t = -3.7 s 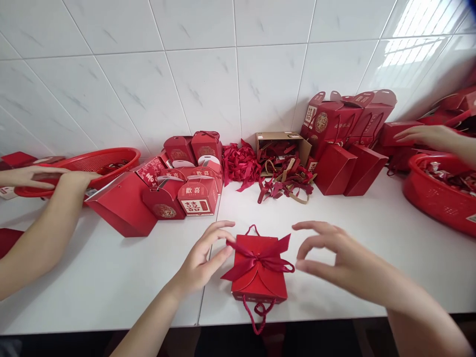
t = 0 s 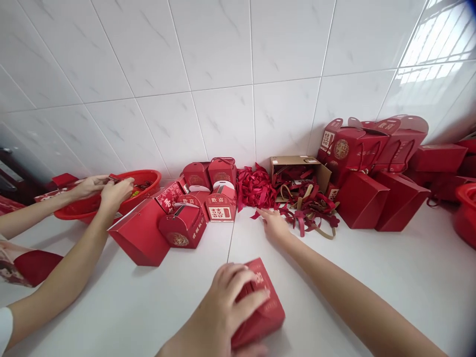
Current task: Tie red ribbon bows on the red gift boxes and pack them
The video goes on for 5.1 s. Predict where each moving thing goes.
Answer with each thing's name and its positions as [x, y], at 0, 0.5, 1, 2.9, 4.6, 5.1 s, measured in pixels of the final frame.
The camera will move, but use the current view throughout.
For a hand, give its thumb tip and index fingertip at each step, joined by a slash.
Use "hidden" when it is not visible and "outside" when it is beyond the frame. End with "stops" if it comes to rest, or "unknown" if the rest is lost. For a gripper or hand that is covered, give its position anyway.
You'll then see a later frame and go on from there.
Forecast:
red gift box with rounded flaps and gold characters: [257, 302] [276, 307] [287, 300] [284, 301] [292, 313] [298, 313]
red satin ribbon: [257, 213] [286, 219] hidden [402, 289] [317, 296] [314, 299]
left hand: [259, 334]/[269, 295] [281, 342]/[275, 273] [286, 301]/[305, 290] [265, 303]/[255, 277] [260, 299]/[248, 269] [250, 281]/[258, 283]
right hand: [263, 220]/[259, 216] [290, 219]/[287, 223] unknown

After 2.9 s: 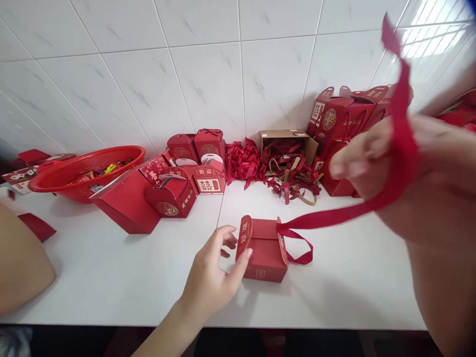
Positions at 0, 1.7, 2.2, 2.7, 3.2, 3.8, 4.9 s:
red gift box with rounded flaps and gold characters: [262, 251] [269, 259] [274, 259] stops
red satin ribbon: [350, 212] [289, 242] [286, 244] [245, 235] [276, 236] [277, 242] [268, 239]
left hand: [244, 251]/[237, 232] [239, 247]/[229, 225] [230, 232]/[239, 237] [196, 244]/[191, 250] [258, 230]/[250, 246] [253, 238]/[238, 250] [215, 244]/[216, 244]
right hand: [346, 153]/[338, 174] [256, 223]/[255, 230] [259, 227]/[262, 237] [294, 209]/[284, 209] [303, 237]/[302, 250] [307, 238]/[309, 247] [337, 246]/[338, 241]

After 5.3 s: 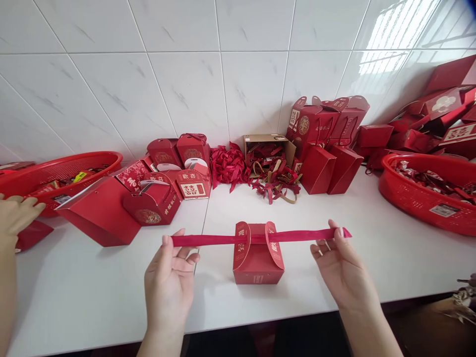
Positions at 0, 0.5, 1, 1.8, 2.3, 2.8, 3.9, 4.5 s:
red satin ribbon: [258, 237] [257, 241] [256, 235] [253, 200] [260, 207] [259, 239] [261, 244] [261, 244]
left hand: [170, 232]/[181, 233] [162, 185]/[155, 184] [216, 154]/[217, 151] [250, 179]/[249, 173] [214, 204]/[216, 183] [197, 247]/[204, 244] [250, 248]/[224, 253] [233, 243]/[243, 247]
right hand: [335, 228]/[335, 226] [326, 194]/[322, 186] [301, 169]/[292, 169] [278, 194]/[256, 198] [325, 200]/[313, 183] [335, 232]/[332, 219] [282, 242]/[299, 253] [294, 232]/[292, 244]

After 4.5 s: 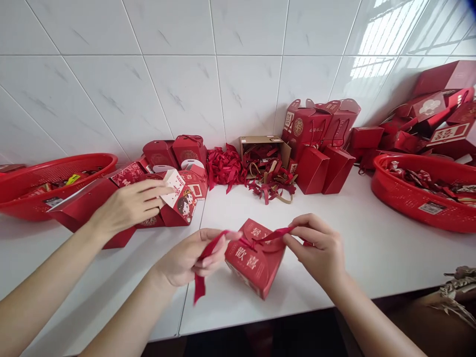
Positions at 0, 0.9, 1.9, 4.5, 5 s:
red gift box with rounded flaps and gold characters: [256, 258] [263, 278] [261, 273] outside hidden
red satin ribbon: [257, 243] [262, 254] [258, 258] hidden hidden
left hand: [228, 241]/[239, 246] [249, 249]/[259, 255] [232, 252]/[230, 258] unknown
right hand: [288, 230]/[287, 242] [271, 262]/[271, 261] [296, 269]/[306, 271] unknown

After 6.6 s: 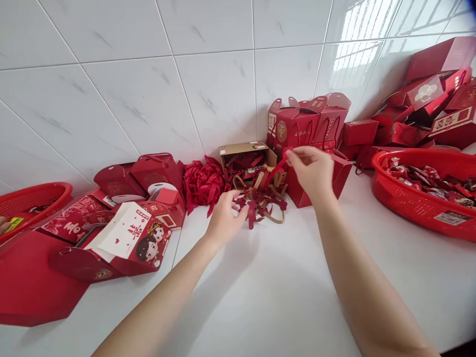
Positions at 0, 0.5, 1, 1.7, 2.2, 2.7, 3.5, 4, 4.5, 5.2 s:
red satin ribbon: [278, 167] [283, 149] [180, 157] hidden hidden hidden hidden hidden hidden hidden
red satin ribbon: hidden hidden hidden [239, 181] [231, 163] [204, 186] hidden hidden hidden hidden
bunch of red and tan handle straps: [259, 195] [259, 195] [259, 195] [255, 199] [255, 197] [252, 196] [244, 187] [241, 187] [246, 184] [251, 185]
left hand: [247, 205]/[241, 194] [281, 183]/[279, 181] [186, 157]/[178, 147] [248, 194]/[247, 190] [221, 146]/[219, 148] [204, 169]/[200, 166] [223, 211]/[224, 198] [223, 211]/[225, 199] [218, 225]/[222, 212] [214, 224]/[218, 211]
right hand: [287, 157]/[285, 159] [320, 139]/[315, 145] [277, 203]/[277, 173] [256, 219]/[257, 201] [256, 216]/[258, 203] [257, 210]/[257, 201] [253, 181]/[250, 170] [251, 186]/[251, 182] [236, 195]/[239, 193] [240, 212]/[231, 207]

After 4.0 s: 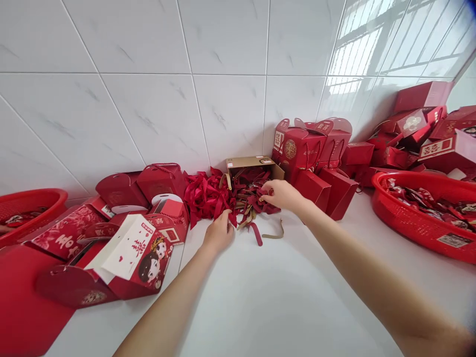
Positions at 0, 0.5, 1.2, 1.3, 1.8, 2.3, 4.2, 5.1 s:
red and white gift box with cartoon couple: [139, 256] [139, 256] [139, 256] [139, 256] [162, 273] [228, 293] [235, 315] [235, 315]
left hand: [230, 225]/[232, 212] [226, 240]/[230, 226] [223, 239]/[228, 225] [222, 248]/[228, 236] [151, 267]/[141, 241] [213, 276]/[217, 278] unknown
right hand: [261, 200]/[260, 196] [244, 209]/[247, 207] [250, 226]/[240, 222] [246, 231]/[233, 218] [224, 267]/[215, 261] [249, 220]/[241, 237] unknown

